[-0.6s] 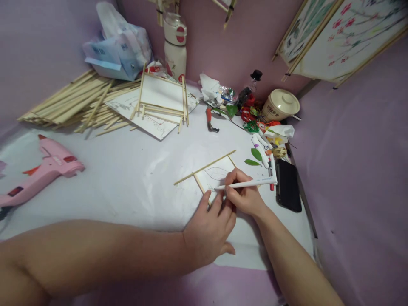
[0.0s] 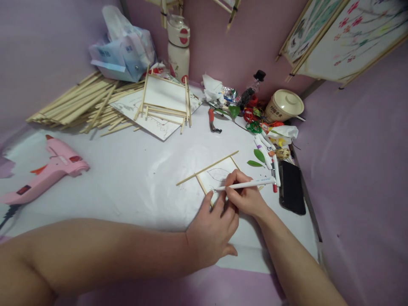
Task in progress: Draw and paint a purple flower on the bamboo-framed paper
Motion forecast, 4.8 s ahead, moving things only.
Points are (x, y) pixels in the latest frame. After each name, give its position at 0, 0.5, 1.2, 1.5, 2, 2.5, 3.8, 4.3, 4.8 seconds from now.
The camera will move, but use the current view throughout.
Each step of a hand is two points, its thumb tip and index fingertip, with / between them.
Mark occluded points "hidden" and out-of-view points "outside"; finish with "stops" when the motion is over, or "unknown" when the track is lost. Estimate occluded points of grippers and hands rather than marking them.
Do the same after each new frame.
white pen: (247, 184) (246, 184) (247, 183) (247, 183) (247, 184) (248, 183) (254, 179) (259, 174) (246, 193)
left hand: (237, 251)/(238, 209) (238, 251)/(238, 209) (238, 250)/(238, 208) (238, 251)/(238, 208) (238, 251)/(238, 209) (238, 251)/(238, 209) (243, 265)/(249, 221) (242, 262)/(249, 221) (240, 265)/(243, 218)
right hand: (228, 189)/(230, 190) (228, 188)/(229, 189) (227, 184)/(228, 186) (228, 185)/(229, 187) (228, 187)/(231, 190) (229, 187)/(232, 189) (231, 179)/(233, 181) (231, 170)/(232, 171) (226, 192)/(227, 193)

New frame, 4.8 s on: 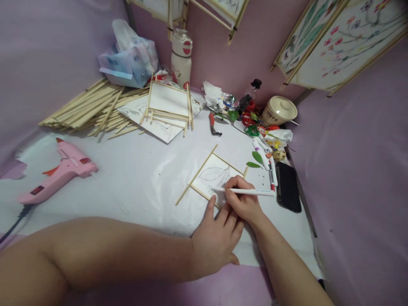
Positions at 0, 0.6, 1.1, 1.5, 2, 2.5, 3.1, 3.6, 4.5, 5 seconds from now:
bamboo-framed paper with flower sketch: (217, 181) (216, 181) (216, 181) (216, 181) (217, 181) (217, 181) (216, 181) (211, 177) (207, 179) (206, 178)
white pen: (247, 191) (245, 191) (243, 191) (243, 190) (245, 191) (246, 192) (245, 190) (239, 169) (249, 189) (244, 190)
left hand: (242, 260)/(244, 216) (242, 259)/(244, 217) (242, 259)/(244, 217) (243, 259)/(244, 218) (242, 260)/(244, 218) (242, 260)/(244, 217) (243, 260)/(245, 221) (245, 273)/(250, 231) (242, 261)/(246, 219) (242, 262)/(245, 219)
right hand: (228, 191)/(229, 192) (227, 190)/(227, 192) (226, 190)/(227, 192) (226, 188)/(226, 190) (227, 188)/(228, 191) (228, 190)/(229, 193) (237, 178)/(245, 178) (234, 165)/(238, 163) (228, 188)/(228, 188) (226, 189)/(228, 191)

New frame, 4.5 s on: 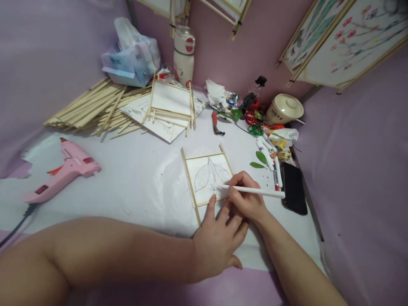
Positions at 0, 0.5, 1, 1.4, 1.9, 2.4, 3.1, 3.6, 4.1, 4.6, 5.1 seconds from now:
left hand: (246, 264)/(250, 220) (245, 264)/(249, 221) (245, 263)/(249, 220) (246, 263)/(249, 220) (246, 264)/(249, 220) (246, 265)/(249, 221) (247, 260)/(246, 212) (245, 260)/(246, 214) stops

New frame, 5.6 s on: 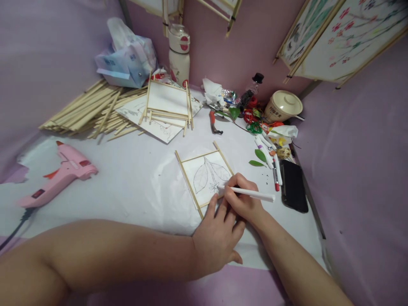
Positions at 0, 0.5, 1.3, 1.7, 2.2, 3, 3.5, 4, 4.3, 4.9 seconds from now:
bamboo-framed paper with flower sketch: (208, 178) (208, 178) (218, 182) (223, 193) (236, 171) (219, 193) (219, 194) (217, 198) stops
white pen: (247, 192) (259, 187) (248, 187) (240, 188) (264, 191) (249, 187) (276, 187) (261, 179) (257, 175) (257, 180)
left hand: (244, 259)/(244, 215) (245, 259)/(245, 215) (248, 267)/(251, 222) (248, 279)/(252, 226) (250, 266)/(251, 218) (250, 263)/(247, 213) (256, 273)/(242, 215) (255, 271)/(245, 212) (257, 269)/(246, 208) (238, 242)/(238, 222)
right hand: (228, 188)/(231, 193) (240, 176)/(237, 170) (242, 172)/(246, 175) (236, 175)/(236, 172) (253, 175)/(257, 177) (244, 176)/(251, 176) (255, 169)/(246, 166) (237, 178)/(239, 180) (236, 179)/(239, 182) (238, 185)/(239, 187)

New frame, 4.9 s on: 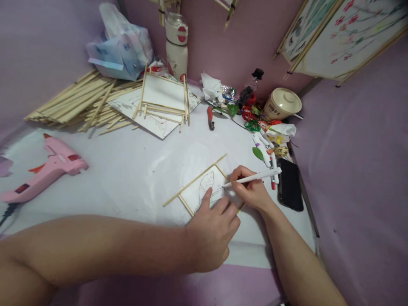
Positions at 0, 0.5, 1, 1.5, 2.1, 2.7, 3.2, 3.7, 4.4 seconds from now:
bamboo-framed paper with flower sketch: (209, 196) (211, 192) (211, 192) (211, 193) (211, 192) (212, 192) (212, 192) (212, 192) (214, 183)
white pen: (253, 178) (257, 177) (255, 179) (254, 180) (255, 179) (256, 179) (256, 180) (242, 188) hidden
left hand: (232, 240)/(233, 220) (231, 233)/(236, 209) (231, 233)/(238, 207) (232, 232)/(238, 207) (231, 233)/(238, 206) (232, 233)/(237, 208) (232, 233)/(238, 207) (232, 231)/(239, 208) (244, 263)/(252, 239)
right hand: (233, 183)/(235, 185) (238, 180)/(238, 183) (236, 183)/(236, 186) (236, 183)/(236, 186) (235, 181)/(235, 184) (236, 180)/(238, 185) (236, 183)/(237, 187) (237, 175)/(235, 170) unknown

